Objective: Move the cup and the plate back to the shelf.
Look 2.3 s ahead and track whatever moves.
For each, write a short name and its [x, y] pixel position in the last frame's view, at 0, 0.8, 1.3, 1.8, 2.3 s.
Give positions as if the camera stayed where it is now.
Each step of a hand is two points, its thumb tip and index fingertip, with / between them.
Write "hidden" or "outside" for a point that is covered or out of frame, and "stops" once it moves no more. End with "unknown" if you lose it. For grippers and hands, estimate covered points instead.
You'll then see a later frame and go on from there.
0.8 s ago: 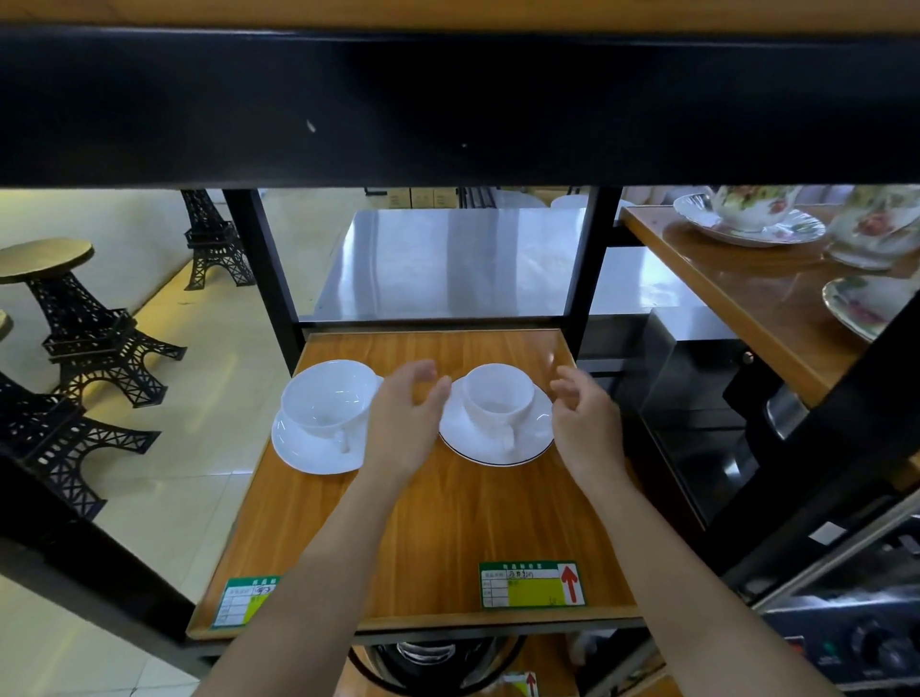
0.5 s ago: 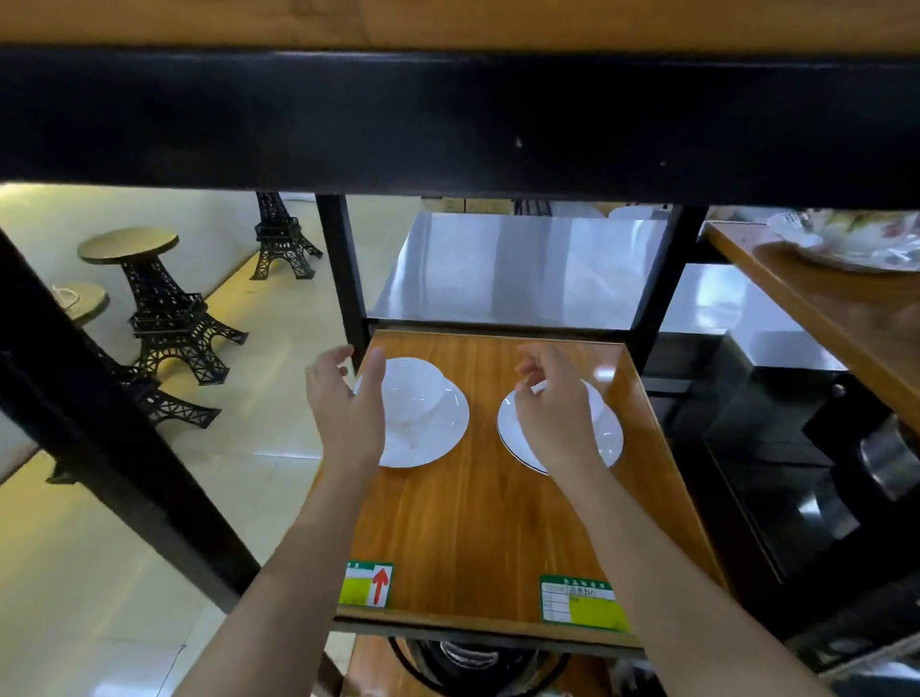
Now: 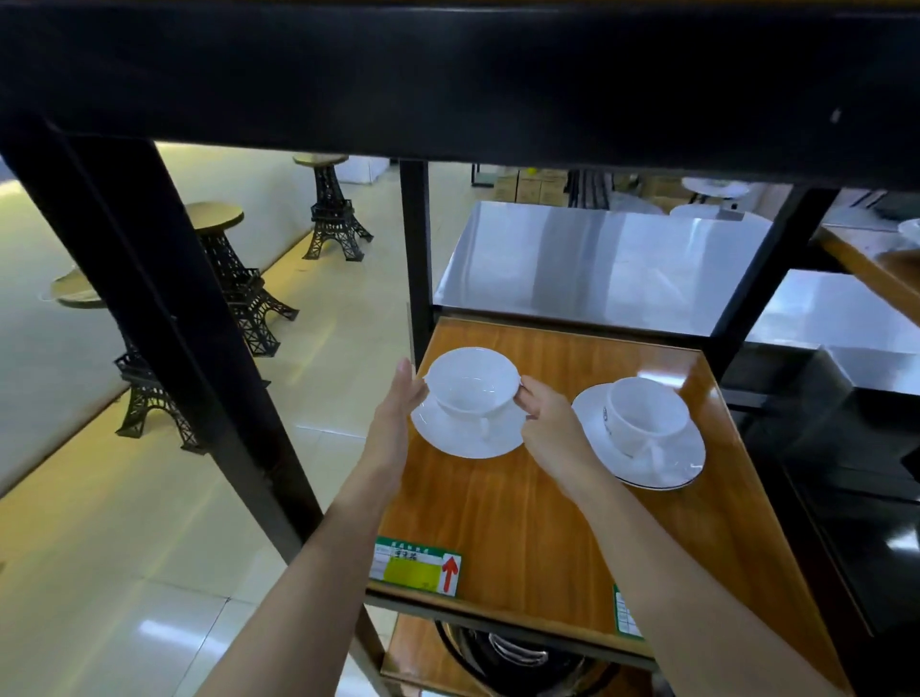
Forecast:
left hand: [410, 360]/[435, 370] [581, 420]/[573, 410] [596, 442]/[557, 410] [598, 446]/[579, 409] [610, 442]/[580, 404]
right hand: [512, 420]/[505, 370] [666, 374]/[662, 359] [701, 437]/[719, 433] [685, 448]/[699, 430] [698, 448]/[709, 432]

